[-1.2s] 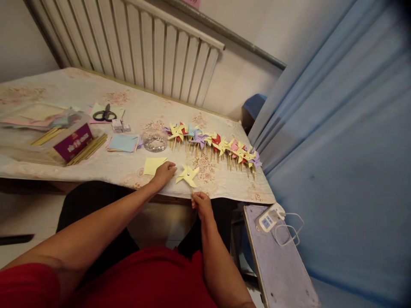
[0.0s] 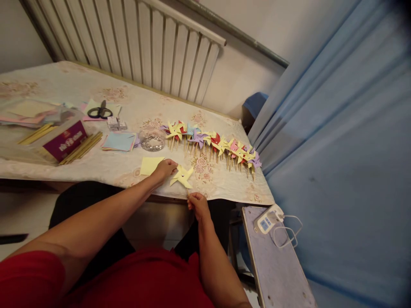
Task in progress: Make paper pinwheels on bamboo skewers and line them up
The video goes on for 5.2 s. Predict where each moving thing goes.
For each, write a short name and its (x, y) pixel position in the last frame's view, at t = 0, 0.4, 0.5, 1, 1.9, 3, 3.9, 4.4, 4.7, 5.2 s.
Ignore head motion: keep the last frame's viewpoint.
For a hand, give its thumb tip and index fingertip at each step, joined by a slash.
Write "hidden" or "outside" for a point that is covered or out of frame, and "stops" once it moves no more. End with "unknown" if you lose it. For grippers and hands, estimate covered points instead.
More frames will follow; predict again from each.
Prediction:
yellow paper pinwheel on a bamboo skewer: (183, 176) (183, 177) (183, 177) (191, 172) stops
left hand: (179, 165)/(176, 167) (179, 165)/(177, 167) (179, 164)/(177, 167) (181, 171)/(177, 176) (185, 175)/(180, 178) (192, 193)/(192, 191) (179, 177)/(177, 176) (181, 176)/(179, 179) (190, 191)/(187, 192) (191, 191)/(187, 195)

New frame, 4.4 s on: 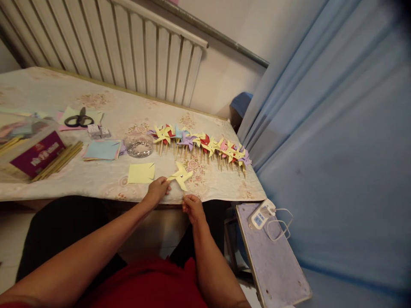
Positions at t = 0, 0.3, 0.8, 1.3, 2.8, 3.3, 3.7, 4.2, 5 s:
yellow paper pinwheel on a bamboo skewer: (181, 176) (184, 175) (181, 176) (181, 181) (186, 188) (185, 186) (174, 177) (178, 177) (181, 176)
left hand: (171, 182)/(170, 185) (181, 196)/(179, 197) (182, 196)/(179, 200) (178, 202)/(175, 204) (175, 207)/(175, 209) (176, 206)/(174, 208) (175, 197)/(172, 201) (178, 198)/(174, 201) (182, 195)/(178, 199)
right hand: (184, 197)/(185, 199) (182, 198)/(183, 200) (178, 200)/(179, 203) (199, 178)/(196, 182) (193, 173)/(192, 175) (197, 172)/(197, 173) (187, 195)/(186, 197) (175, 204)/(174, 204) (177, 204)/(178, 205)

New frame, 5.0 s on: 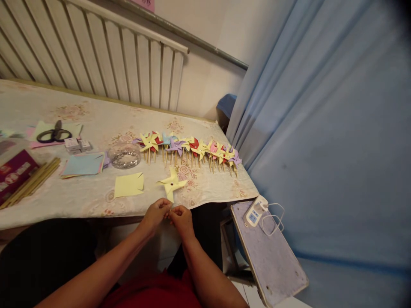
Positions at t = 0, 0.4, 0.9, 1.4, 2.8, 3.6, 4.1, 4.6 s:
yellow paper pinwheel on a bamboo skewer: (172, 184) (176, 182) (183, 179) (187, 168) (171, 147) (160, 140) (158, 141) (156, 141)
left hand: (174, 204)/(171, 208) (175, 204)/(172, 207) (162, 191)/(163, 195) (161, 193)/(164, 193) stops
right hand: (170, 213)/(171, 214) (174, 210)/(175, 212) (181, 206)/(180, 207) (185, 194)/(186, 195) (171, 171)/(170, 173) (166, 163)/(163, 163) stops

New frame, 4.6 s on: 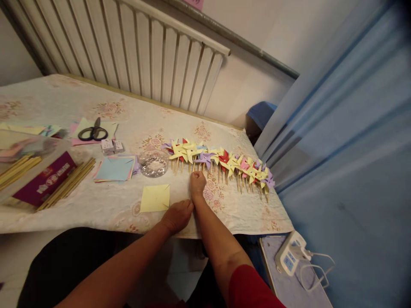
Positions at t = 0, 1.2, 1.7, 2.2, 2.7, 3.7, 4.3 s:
left hand: (188, 211)/(190, 210) (180, 210)/(181, 213) (152, 205)/(156, 195) (151, 205)/(156, 194) (151, 205)/(156, 194) (148, 207)/(152, 194) (148, 207)/(153, 195)
right hand: (195, 175)/(192, 175) (196, 196)/(192, 198) (196, 196)/(192, 199) (169, 211)/(169, 196) (164, 213)/(163, 205) (162, 211)/(164, 195) (156, 211)/(162, 191)

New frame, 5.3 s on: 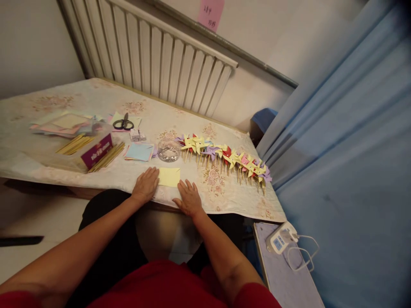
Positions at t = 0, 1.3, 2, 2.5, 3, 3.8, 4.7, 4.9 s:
yellow paper square with diagonal cuts: (168, 176) (168, 176) (169, 177) (169, 176) (168, 177) (170, 172) (179, 174) (180, 174)
left hand: (158, 178)/(159, 170) (166, 181)/(166, 173) (164, 173)/(163, 167) (162, 170)/(164, 171) (164, 174)/(164, 173) (170, 169)/(168, 168) (181, 172)/(182, 172) (180, 173)/(181, 172)
right hand: (173, 200)/(177, 184) (173, 200)/(177, 185) (173, 201)/(177, 185) (173, 201)/(178, 185) (174, 200)/(178, 185) (185, 181)/(190, 175) (188, 178)/(189, 178) (189, 179)/(191, 178)

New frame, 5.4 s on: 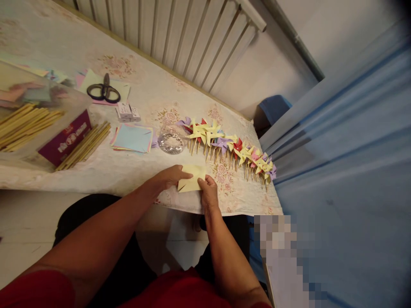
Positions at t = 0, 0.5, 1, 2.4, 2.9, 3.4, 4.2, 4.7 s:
yellow paper square with diagonal cuts: (192, 178) (190, 162) (191, 161) (194, 165) (194, 166) (193, 166) (197, 174) (199, 170)
left hand: (194, 177)/(194, 174) (191, 162)/(192, 159) (190, 164)/(192, 157) unknown
right hand: (199, 179)/(199, 177) (203, 179)/(207, 175) (195, 178)/(193, 170) (197, 171)/(194, 175) (196, 172)/(194, 176) (196, 173)/(195, 175) (195, 173)/(195, 169) (197, 170)/(198, 165)

